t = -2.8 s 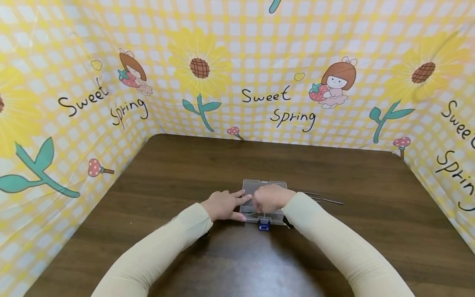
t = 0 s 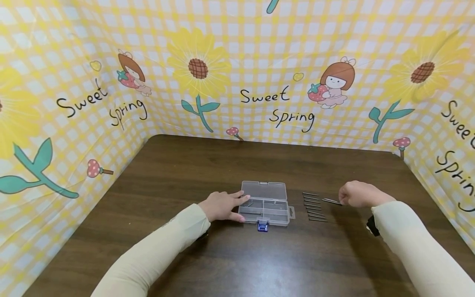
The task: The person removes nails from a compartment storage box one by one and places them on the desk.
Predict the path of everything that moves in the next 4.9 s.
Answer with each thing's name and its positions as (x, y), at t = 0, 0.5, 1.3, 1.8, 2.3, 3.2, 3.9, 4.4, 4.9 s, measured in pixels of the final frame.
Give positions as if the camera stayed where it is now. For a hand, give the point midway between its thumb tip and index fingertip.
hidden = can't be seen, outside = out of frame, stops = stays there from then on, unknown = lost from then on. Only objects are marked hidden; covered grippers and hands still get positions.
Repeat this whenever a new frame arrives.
right hand: (333, 203) (329, 206) (332, 208) (332, 208) (330, 207) (302, 199) (272, 197) (253, 208) (246, 213)

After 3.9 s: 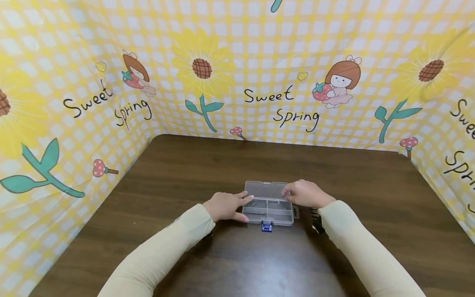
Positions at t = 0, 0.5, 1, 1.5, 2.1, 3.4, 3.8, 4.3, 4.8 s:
long steel nail: hidden hidden hidden hidden hidden (261, 209) (271, 206) (289, 204) (315, 206)
right hand: (276, 197) (256, 208) (250, 213) (250, 216) (253, 213) (262, 209) (273, 206) (292, 203) (313, 206)

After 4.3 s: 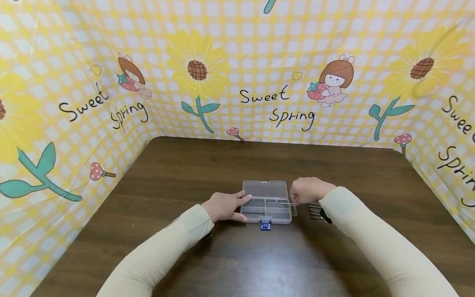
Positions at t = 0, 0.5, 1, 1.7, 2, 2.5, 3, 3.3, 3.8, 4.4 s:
long steel nail: (286, 203) (312, 204) (328, 204) (333, 209) stops
right hand: (289, 201) (310, 204) (326, 207) (332, 212) (333, 212) (333, 210) (329, 206) (324, 203) (311, 199) (287, 195)

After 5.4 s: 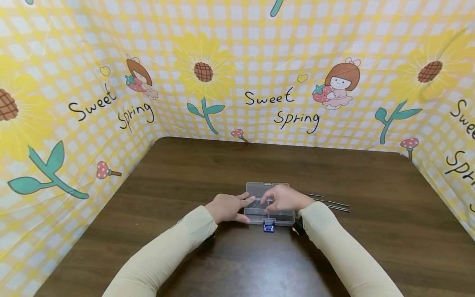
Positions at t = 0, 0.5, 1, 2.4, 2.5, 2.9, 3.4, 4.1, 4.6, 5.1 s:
long steel nail: hidden hidden hidden hidden hidden hidden hidden hidden (254, 207) (267, 204)
right hand: (255, 207) (252, 213) (249, 215) (247, 215) (247, 215) (247, 215) (247, 216) (248, 212) (254, 203) (270, 202)

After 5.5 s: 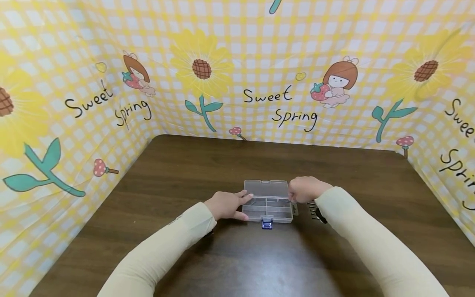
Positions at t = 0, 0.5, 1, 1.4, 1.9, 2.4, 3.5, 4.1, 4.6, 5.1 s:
long steel nail: (284, 200) (309, 203) (321, 206) (331, 209) (330, 210) (336, 210) stops
right hand: (289, 197) (310, 204) unknown

